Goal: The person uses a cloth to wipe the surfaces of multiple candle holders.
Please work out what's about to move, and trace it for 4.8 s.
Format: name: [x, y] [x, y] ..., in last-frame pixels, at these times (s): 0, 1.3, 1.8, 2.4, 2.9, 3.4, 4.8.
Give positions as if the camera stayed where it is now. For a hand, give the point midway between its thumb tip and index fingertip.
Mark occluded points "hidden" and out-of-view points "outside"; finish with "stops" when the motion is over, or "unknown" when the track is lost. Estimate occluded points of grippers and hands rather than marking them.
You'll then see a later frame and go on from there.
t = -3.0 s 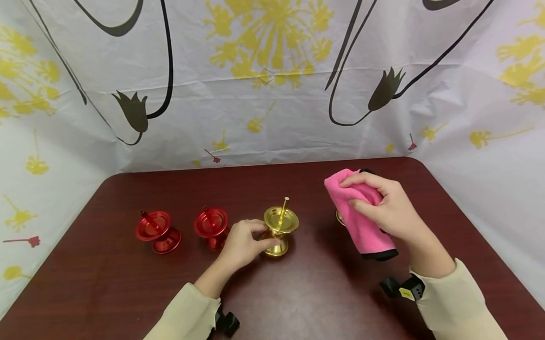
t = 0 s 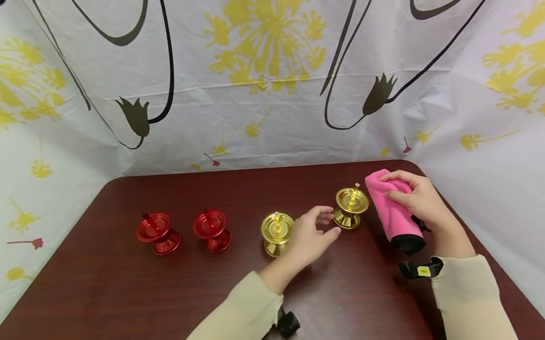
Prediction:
pink cloth with black trim: [393, 211] [388, 212] [390, 211] [394, 207] [401, 205] [376, 222] [345, 209]
gold candle holder: [350, 208] [351, 207] [351, 208] [354, 206] [352, 214] [309, 249] [265, 257]
left hand: [342, 219] [353, 212] [355, 214] [359, 210] [361, 213] [325, 232] [289, 246]
right hand: [388, 185] [381, 189] [382, 189] [388, 185] [399, 186] [365, 208] [336, 202]

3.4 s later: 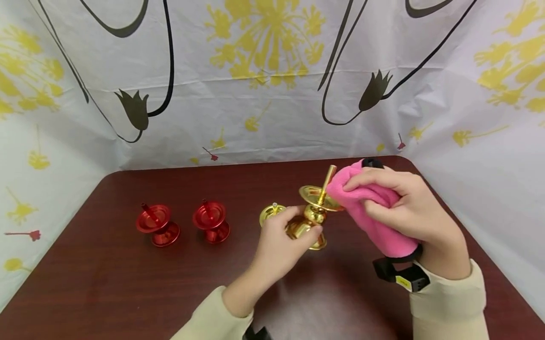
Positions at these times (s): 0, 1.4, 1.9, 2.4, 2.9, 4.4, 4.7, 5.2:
pink cloth with black trim: [373, 210] [343, 197] [331, 206] [339, 198] [337, 198] [321, 228] [322, 229] [336, 221]
gold candle holder: [315, 213] [281, 221] [276, 218] [277, 218] [274, 217] [265, 223] [266, 224] [267, 228]
left hand: [324, 221] [289, 234] [284, 228] [283, 227] [277, 226] [267, 228] [268, 230] [273, 235]
right hand: [362, 196] [335, 190] [318, 208] [331, 193] [336, 184] [305, 213] [307, 216] [323, 210]

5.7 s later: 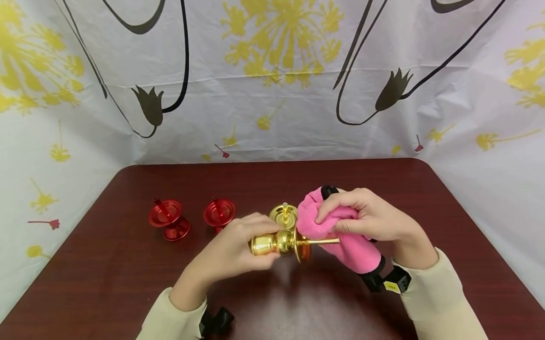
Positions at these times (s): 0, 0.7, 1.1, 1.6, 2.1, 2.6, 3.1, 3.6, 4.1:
pink cloth with black trim: [341, 233] [342, 242] [346, 244] [345, 246] [341, 249] [352, 241] [342, 247] [335, 234] [325, 229]
gold candle holder: [285, 243] [283, 250] [283, 253] [284, 260] [281, 261] [277, 256] [279, 260] [276, 248] [270, 228]
left hand: [287, 246] [283, 254] [282, 257] [281, 262] [279, 264] [275, 260] [277, 265] [276, 254] [270, 235]
right hand: [332, 227] [323, 241] [329, 244] [329, 250] [319, 259] [334, 255] [321, 261] [315, 234] [308, 218]

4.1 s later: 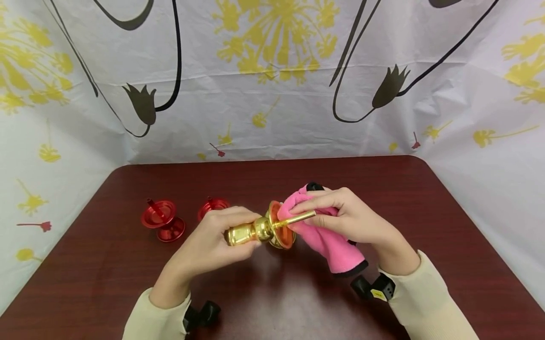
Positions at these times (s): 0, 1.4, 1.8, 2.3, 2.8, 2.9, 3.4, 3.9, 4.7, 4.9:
pink cloth with black trim: [322, 230] [298, 215] [295, 215] [300, 211] [294, 216] [295, 216] [292, 220] stops
gold candle holder: [266, 229] [255, 203] [256, 202] [265, 200] [260, 198] [260, 197] [258, 195] [257, 193] [259, 196] [262, 196]
left hand: [266, 235] [259, 216] [265, 216] [273, 217] [270, 217] [271, 217] [270, 216] [266, 213] [270, 216] [273, 219]
right hand: [304, 218] [291, 205] [290, 202] [296, 197] [288, 201] stops

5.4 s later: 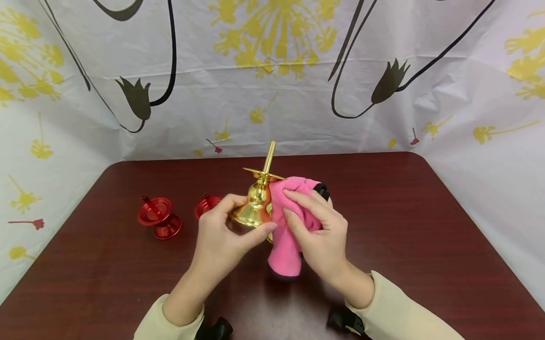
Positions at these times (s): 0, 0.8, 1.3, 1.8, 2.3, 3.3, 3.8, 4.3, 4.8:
pink cloth with black trim: [290, 221] [287, 224] [287, 223] [299, 217] [291, 219] [296, 228] [295, 228] [299, 212] [308, 219]
gold candle holder: [258, 194] [258, 192] [258, 193] [256, 191] [258, 192] [258, 191] [256, 192] [270, 203] [273, 217]
left hand: [269, 215] [266, 212] [268, 214] [266, 213] [267, 214] [264, 212] [264, 213] [276, 224] [286, 233]
right hand: [289, 202] [286, 201] [277, 214] [286, 205] [279, 212] [279, 218] [276, 220] [290, 226] [287, 223]

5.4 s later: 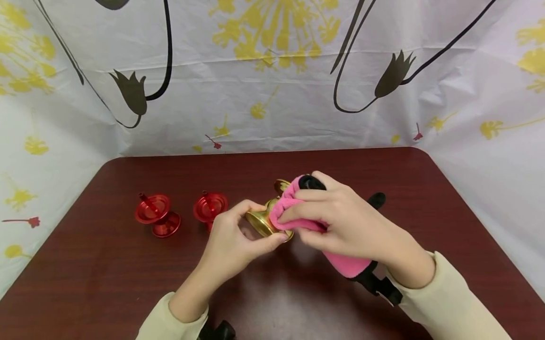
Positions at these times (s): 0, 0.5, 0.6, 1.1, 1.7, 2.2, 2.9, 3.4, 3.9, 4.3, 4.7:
pink cloth with black trim: [315, 224] [306, 210] [304, 209] [297, 212] [300, 215] [314, 224] [310, 224] [308, 224] [288, 216] [279, 220] [292, 228]
gold candle holder: [273, 211] [265, 208] [264, 209] [260, 209] [267, 212] [274, 218] [268, 204] [257, 189] [251, 185] [255, 187] [266, 192]
left hand: [284, 227] [278, 224] [277, 224] [279, 220] [282, 226] [286, 235] [278, 219] [266, 209] [260, 206] [264, 207] [273, 211]
right hand: [295, 225] [274, 210] [270, 207] [260, 198] [265, 199] [278, 209] [291, 204] [296, 199] [277, 193] [286, 190] [297, 195]

